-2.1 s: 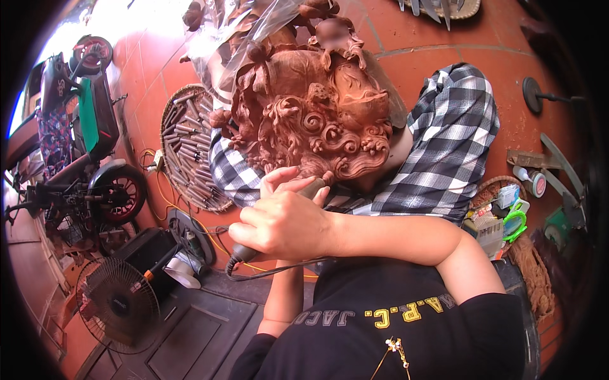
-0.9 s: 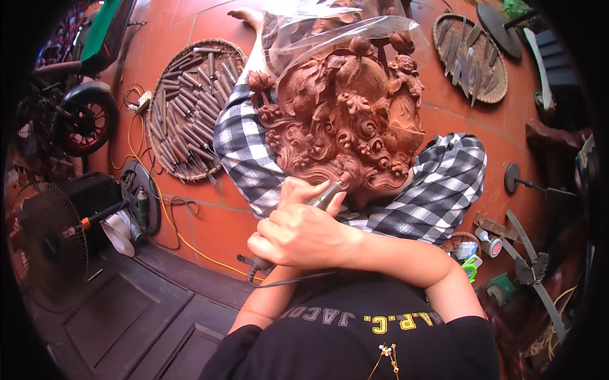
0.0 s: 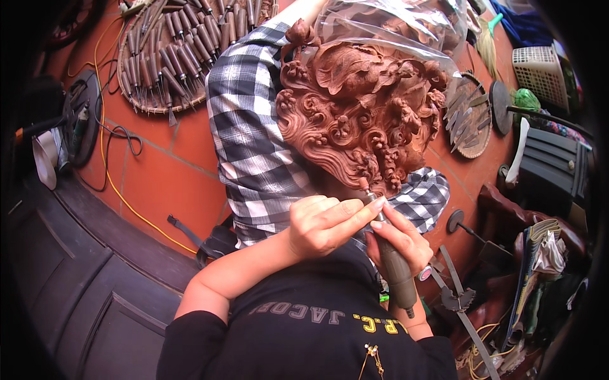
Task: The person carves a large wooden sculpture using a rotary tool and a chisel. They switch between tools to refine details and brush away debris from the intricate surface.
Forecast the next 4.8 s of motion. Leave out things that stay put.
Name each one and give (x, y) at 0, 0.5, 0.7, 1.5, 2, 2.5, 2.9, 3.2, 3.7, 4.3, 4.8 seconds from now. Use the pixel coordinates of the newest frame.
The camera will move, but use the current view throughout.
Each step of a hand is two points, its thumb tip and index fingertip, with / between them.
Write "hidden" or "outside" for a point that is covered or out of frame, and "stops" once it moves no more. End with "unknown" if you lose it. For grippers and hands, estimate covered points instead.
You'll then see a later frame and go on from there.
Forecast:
grey corded rotary tool: (392, 255) (370, 245) (368, 244) (363, 242) (378, 240) (369, 239) (374, 240) (364, 246) (364, 242) (373, 243) (375, 248)
left hand: (357, 220)/(375, 202) (346, 223)/(356, 187) (345, 219)/(358, 181) (342, 215)/(359, 178) (349, 222)/(362, 182) (345, 227)/(356, 180) (351, 226)/(364, 181) (341, 227)/(356, 190) (340, 225)/(357, 192) (344, 225)/(363, 190) (346, 231)/(366, 195)
right hand: (366, 228)/(371, 221) (353, 217)/(353, 206) (353, 218)/(354, 201) (352, 216)/(353, 196) (358, 212)/(360, 196) (355, 217)/(355, 193) (360, 214)/(362, 192) (350, 220)/(352, 204) (352, 219)/(350, 207) (355, 220)/(356, 207) (359, 222)/(361, 211)

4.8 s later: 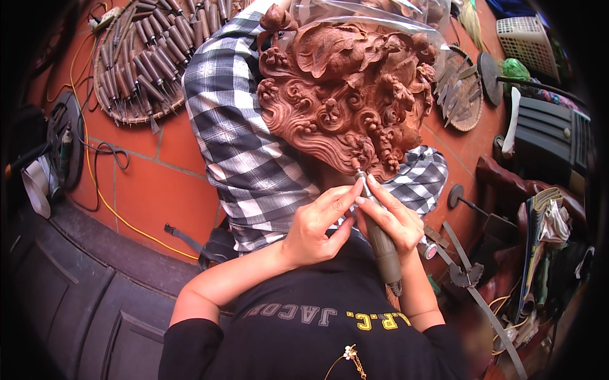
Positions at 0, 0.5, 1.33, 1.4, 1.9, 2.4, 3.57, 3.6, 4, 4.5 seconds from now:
grey corded rotary tool: (380, 236) (378, 235) (363, 236) (364, 236) (381, 234) (409, 216) (417, 194) (416, 193) (418, 192) (414, 210)
left hand: (347, 221)/(364, 181) (345, 219)/(360, 180) (339, 218)/(352, 179) (339, 217)/(352, 179) (348, 218)/(364, 178) (355, 212)/(372, 177) (362, 210)/(383, 177) (362, 211)/(383, 178) (362, 209)/(381, 173) (358, 213)/(370, 171)
right hand: (360, 209)/(360, 198) (358, 206)/(360, 190) (354, 212)/(352, 189) (355, 211)/(352, 188) (358, 205)/(363, 189) (373, 199)/(382, 181) (392, 192)/(392, 173) (392, 192)/(392, 174) (389, 190)/(392, 173) (377, 192)/(383, 175)

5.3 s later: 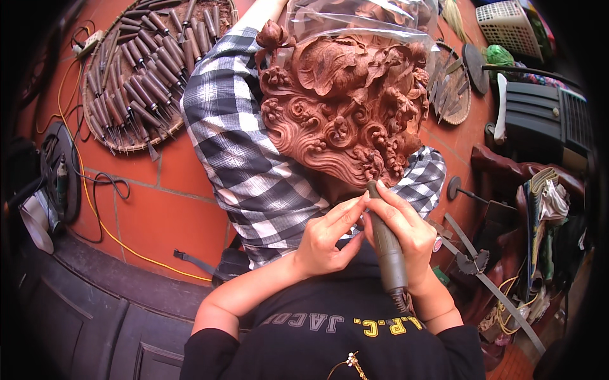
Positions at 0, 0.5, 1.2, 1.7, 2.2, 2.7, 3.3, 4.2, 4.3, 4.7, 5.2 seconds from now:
grey corded rotary tool: (385, 239) (407, 229) (391, 230) (381, 237) (417, 217) (415, 207) (412, 194) (399, 194) (402, 194) (410, 199) (425, 184)
left hand: (359, 233)/(368, 194) (368, 225)/(379, 183) (362, 220)/(370, 180) (355, 223)/(365, 186) (369, 222)/(382, 184) (367, 217)/(384, 181) (370, 207)/(391, 171) (362, 207)/(389, 175) (363, 206)/(390, 172) (363, 211)/(390, 174) (370, 205)/(395, 163)
right hand: (372, 224)/(373, 198) (379, 207)/(385, 187) (375, 210)/(380, 184) (371, 219)/(375, 187) (387, 204)/(395, 187) (392, 199)/(394, 182) (402, 188)/(397, 172) (392, 191)/(385, 176) (395, 189)/(387, 174) (395, 192)/(391, 176) (406, 177)/(402, 162)

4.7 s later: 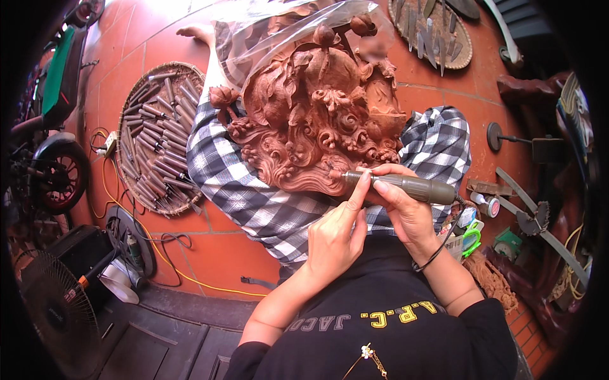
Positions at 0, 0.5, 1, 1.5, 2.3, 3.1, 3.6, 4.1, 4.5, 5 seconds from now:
grey corded rotary tool: (402, 186) (410, 166) (406, 141) (398, 139) (402, 154) (404, 190) (402, 205) (394, 193) (388, 208) (367, 230)
left hand: (361, 212)/(363, 171) (364, 205)/(361, 159) (373, 201)/(353, 149) (373, 199)/(346, 149) (373, 200)/(355, 146) (369, 214)/(363, 164) (379, 231)/(345, 180) (376, 222)/(338, 165) (371, 225)/(334, 169) (361, 231)/(336, 177)
right hand: (379, 186)/(374, 169) (379, 168)/(373, 153) (370, 155)/(364, 144) (366, 153)/(360, 143) (377, 155)/(372, 141) (373, 187)/(375, 167) (365, 205)/(360, 185) (357, 190)/(353, 170) (353, 195)/(348, 176) (352, 216)/(331, 190)

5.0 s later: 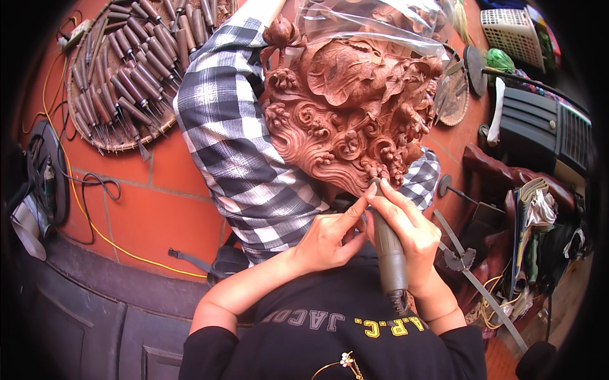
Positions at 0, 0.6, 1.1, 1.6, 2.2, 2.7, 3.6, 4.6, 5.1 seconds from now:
grey corded rotary tool: (387, 239) (439, 198) (444, 181) (440, 169) (439, 170) (431, 225) (443, 173) (415, 133) (403, 132)
left hand: (360, 236)/(370, 182) (381, 230)/(390, 172) (395, 228)/(400, 169) (396, 218)/(391, 154) (397, 220)/(383, 157) (382, 236)/(381, 183) (385, 177)/(389, 146) (379, 160)/(372, 135) (369, 157)/(356, 140)
right hand: (376, 223)/(376, 196) (403, 195)/(404, 179) (412, 183)/(411, 164) (414, 172)/(410, 156) (404, 176)/(402, 158) (395, 217)/(396, 198) (396, 173)/(400, 154) (405, 113)/(401, 126) (385, 116)/(378, 127)

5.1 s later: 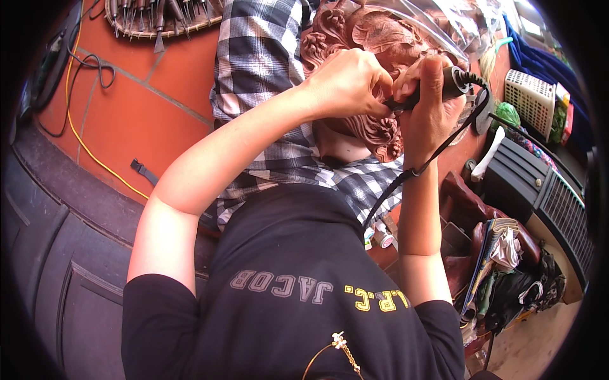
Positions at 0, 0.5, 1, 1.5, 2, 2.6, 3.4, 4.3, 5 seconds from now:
grey corded rotary tool: (428, 90) (412, 74) (404, 71) (416, 75) (432, 87) (430, 90) (418, 80) (396, 69) (319, 158)
left hand: (384, 111)/(377, 93) (385, 108)/(371, 91) (380, 111)/(367, 96) (386, 110)/(382, 91) (398, 111)/(392, 89) (393, 116)/(389, 95) (386, 118)/(385, 99) (377, 112)/(370, 100) (329, 148)/(320, 137)
right hand: (428, 56)/(415, 71) (383, 39)/(387, 64) (375, 40)/(380, 69) (413, 37)/(403, 62) (473, 56)/(446, 67) (464, 56)/(438, 70) (412, 37)/(406, 63) (362, 35)/(372, 60) (277, 157)/(306, 145)

